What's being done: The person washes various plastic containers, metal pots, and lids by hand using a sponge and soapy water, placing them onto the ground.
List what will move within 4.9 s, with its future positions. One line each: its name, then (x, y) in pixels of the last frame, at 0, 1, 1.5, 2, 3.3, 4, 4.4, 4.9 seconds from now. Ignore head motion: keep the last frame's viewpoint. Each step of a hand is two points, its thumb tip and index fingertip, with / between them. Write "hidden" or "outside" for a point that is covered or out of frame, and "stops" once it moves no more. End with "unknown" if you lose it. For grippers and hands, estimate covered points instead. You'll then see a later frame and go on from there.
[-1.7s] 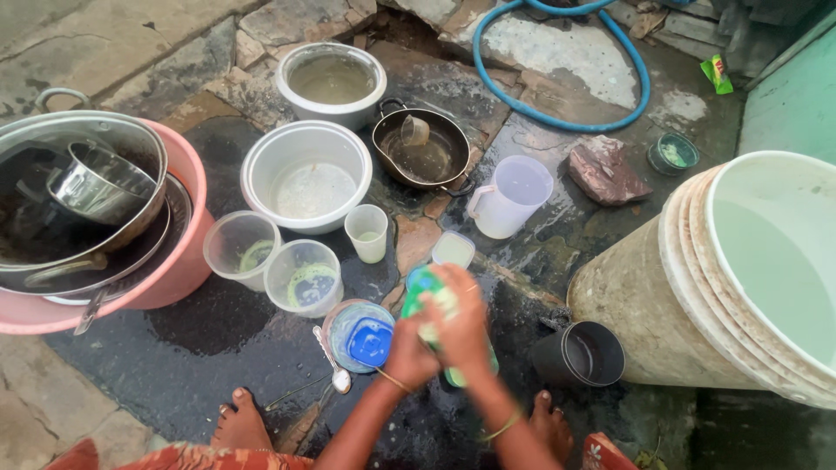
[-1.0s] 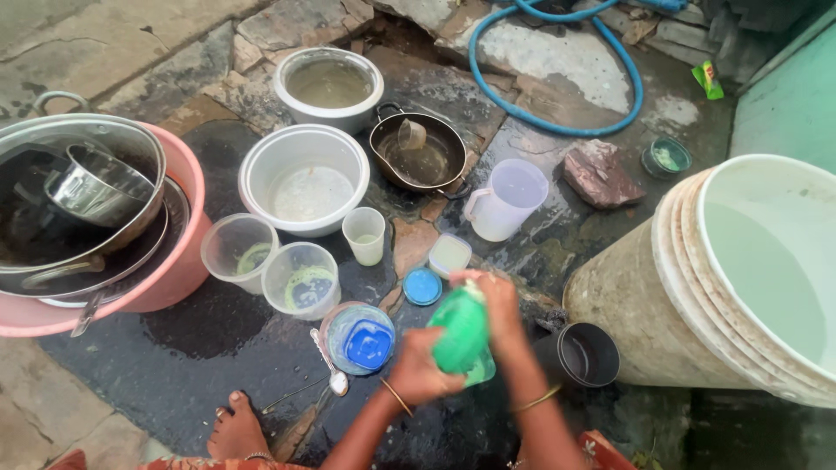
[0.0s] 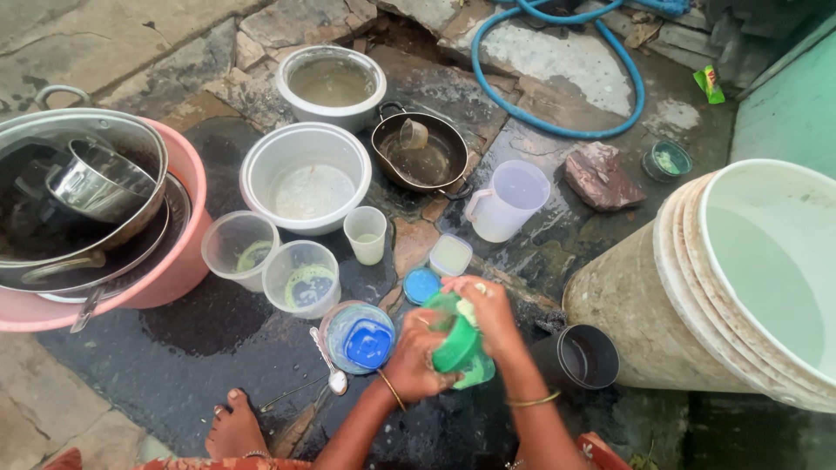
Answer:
round green plastic lid: (453, 333) (456, 335) (416, 309) (405, 304) (403, 298) (398, 310) (387, 297) (374, 294)
pale green scrubbing sponge: (468, 309) (486, 307) hidden hidden (417, 301) (407, 317) (395, 306) (398, 313)
left hand: (458, 375)/(462, 350) (459, 386)/(455, 363) (409, 314)/(422, 298) (388, 301)/(401, 295) (394, 292)/(395, 294) (383, 294)/(386, 292) (365, 288)/(372, 282) (343, 289)/(358, 277)
right hand: (455, 286)/(445, 285) (474, 282)/(443, 284) (419, 298)/(419, 260) (429, 295)/(440, 261) (415, 308)/(416, 294) (419, 324)/(399, 303) (412, 332)/(388, 305) (383, 360)/(385, 317)

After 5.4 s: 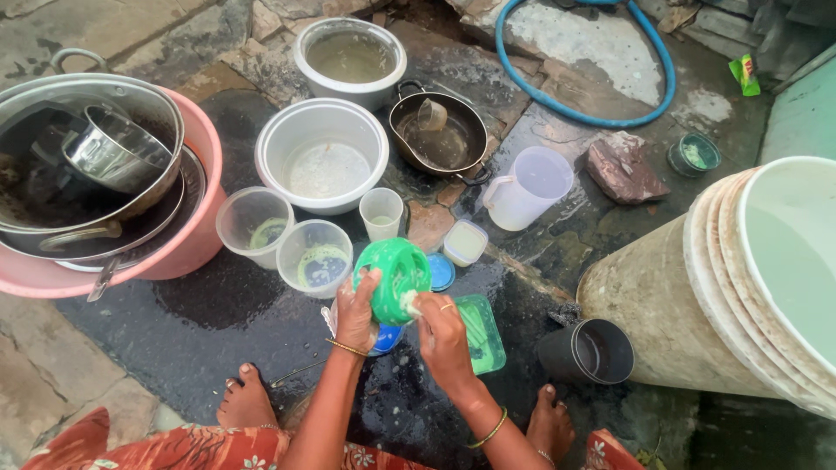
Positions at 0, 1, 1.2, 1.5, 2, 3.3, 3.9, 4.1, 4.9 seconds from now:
round green plastic lid: (393, 281) (402, 309) (406, 307) (409, 303) (403, 300) (437, 311) (421, 298) (385, 311) (350, 316)
pale green scrubbing sponge: (410, 303) (429, 307) (435, 299) (445, 297) (454, 289) (456, 293) (435, 358) (436, 338) (515, 328)
green rectangular soap tray: (475, 334) (475, 334) (475, 334) (475, 334) (475, 334) (475, 334) (475, 334) (475, 334) (517, 323)
left hand: (373, 273)/(376, 268) (375, 286)/(387, 281) (381, 285)/(396, 281) (388, 288)/(399, 283) (379, 290)/(389, 283) (456, 336)/(461, 323) (449, 335)/(448, 318) (413, 342)/(411, 327) (431, 320)/(437, 295)
right hand: (419, 315)/(415, 298) (434, 310)/(429, 300) (433, 308)/(433, 296) (443, 295)/(452, 288) (456, 289)/(459, 281) (452, 284)/(449, 272) (438, 313)/(422, 321) (440, 320)/(429, 311) (509, 354)/(510, 347)

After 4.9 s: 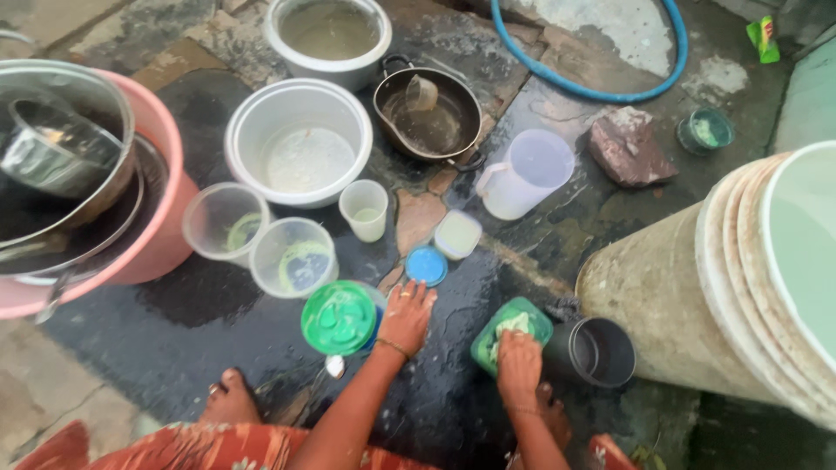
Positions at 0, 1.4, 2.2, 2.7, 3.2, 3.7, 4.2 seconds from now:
pale green scrubbing sponge: (513, 326) (476, 329) (429, 316) (395, 307) (422, 314) stops
small clear square container: (456, 235) (447, 296) (403, 318) (388, 311) (412, 317) stops
green rectangular soap tray: (511, 338) (469, 355) stops
left hand: (424, 319)/(431, 292) (413, 254)/(451, 270) (390, 291)/(400, 271) (356, 287)/(388, 282) (377, 289)/(408, 284) stops
right hand: (506, 354)/(507, 345) (496, 299)/(469, 299) (399, 345)/(401, 303) (425, 350)/(416, 317) (541, 386)/(557, 400) (549, 388)/(560, 405) (549, 386)/(561, 403)

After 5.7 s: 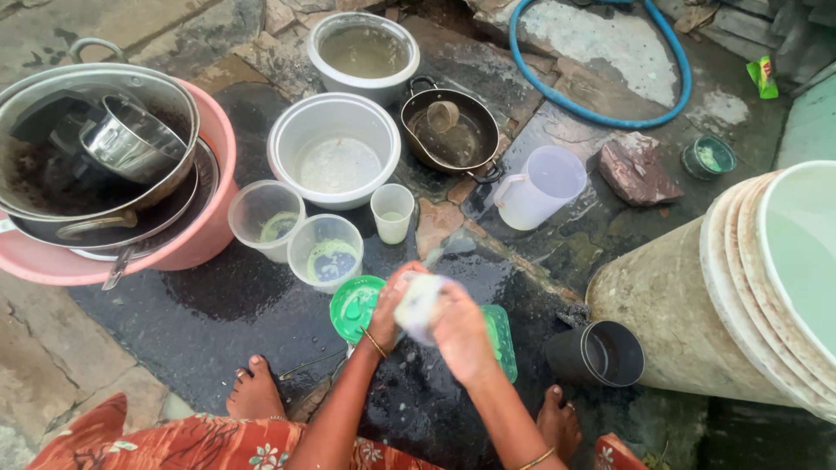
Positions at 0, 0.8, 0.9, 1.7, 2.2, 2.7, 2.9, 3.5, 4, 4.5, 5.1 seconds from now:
pale green scrubbing sponge: (421, 300) hidden hidden (427, 310) (451, 322) (455, 327) (457, 329) (462, 335) (442, 281) (488, 276) (461, 276)
small clear square container: (426, 308) (429, 312) (431, 313) (435, 301) (445, 305) (426, 316) (438, 321) (445, 336) (426, 279) (475, 297) (455, 293)
left hand: (403, 282)/(425, 277) (412, 282)/(427, 276) (413, 283)/(430, 279) (409, 284)/(424, 268) (434, 295)/(447, 270) (405, 282)/(428, 282) (419, 292)/(437, 288) (411, 322)/(447, 300) (436, 295)/(431, 276) (477, 336)/(480, 317) (462, 331)/(470, 293)
right hand: (413, 319)/(421, 293) (413, 342)/(414, 321) (409, 342)/(413, 324) (408, 331)/(421, 303) (421, 331)/(431, 306) (422, 354)/(405, 317) (412, 350)/(413, 315) (473, 298)/(474, 326) (468, 289)/(462, 270) (502, 273)/(490, 278) (469, 285)/(467, 273)

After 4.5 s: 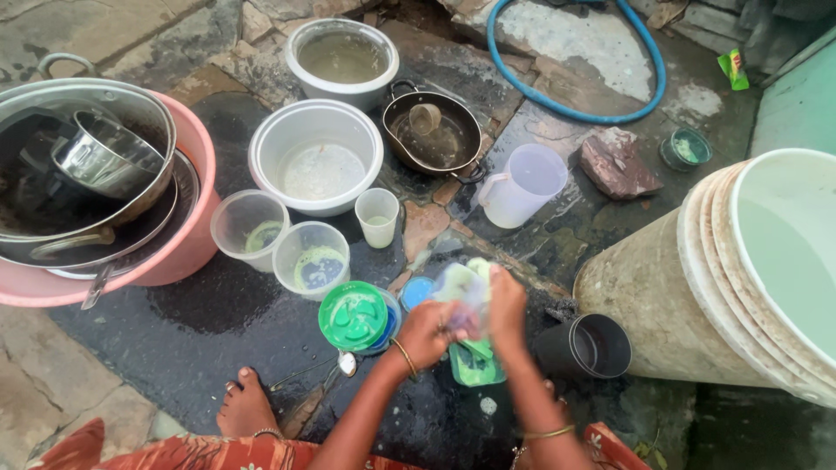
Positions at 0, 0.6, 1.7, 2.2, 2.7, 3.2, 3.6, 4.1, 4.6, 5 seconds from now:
pale green scrubbing sponge: (475, 277) (448, 278) (470, 262) (455, 297) (452, 315) (491, 323) (484, 331) (478, 329) (492, 354) (499, 335)
small clear square container: (461, 299) (441, 295) (442, 289) (424, 289) (370, 302) (356, 318) stops
tall translucent plastic tumbler: (378, 217) (378, 217) (378, 217) (378, 217) (378, 217) (378, 217) (378, 217) (388, 217) (399, 255) (442, 264)
left hand: (466, 338)/(468, 318) (452, 333)/(458, 294) (439, 310)/(450, 303) (422, 306)/(430, 301) (382, 317)/(383, 321) (332, 355)/(321, 359) (254, 391)/(249, 385) (410, 221)/(406, 210) (400, 245)/(398, 246) (421, 226)/(445, 233)
right hand: (489, 274)/(478, 279) (456, 287)/(453, 275) (471, 274)/(476, 248) (442, 292)/(445, 296) (443, 311)/(447, 324) (483, 328)/(488, 325) (475, 335)/(486, 327) (477, 371)/(473, 330) (497, 363)/(495, 353) (505, 332)/(503, 324)

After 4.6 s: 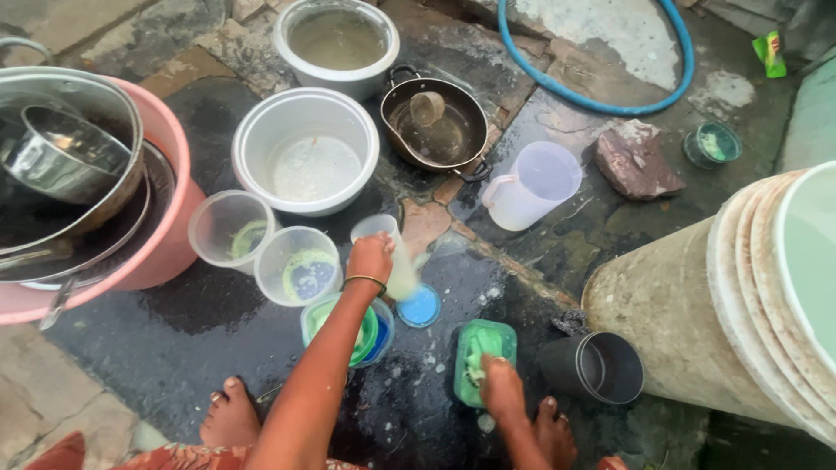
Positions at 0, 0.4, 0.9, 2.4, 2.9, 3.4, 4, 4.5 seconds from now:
pale green scrubbing sponge: (481, 363) (489, 345) (505, 303) hidden hidden (417, 286) (424, 297) (398, 318)
tall translucent plastic tumbler: (387, 257) (430, 272) (432, 362) hidden (443, 346) (450, 330) (452, 328) (406, 307)
left hand: (388, 247)/(386, 247) (409, 230)/(434, 237) (461, 330)/(450, 279) (401, 275)/(390, 265) (436, 298)/(406, 276) (433, 296)/(405, 264) (427, 303)/(404, 262) (389, 286)/(359, 263)
right hand: (485, 373)/(485, 363) (496, 342)/(494, 333) (525, 302)/(514, 293) (458, 287)/(431, 270) (434, 306)/(420, 290) (439, 313)/(432, 287) (438, 305)/(427, 280) (415, 342)/(401, 317)

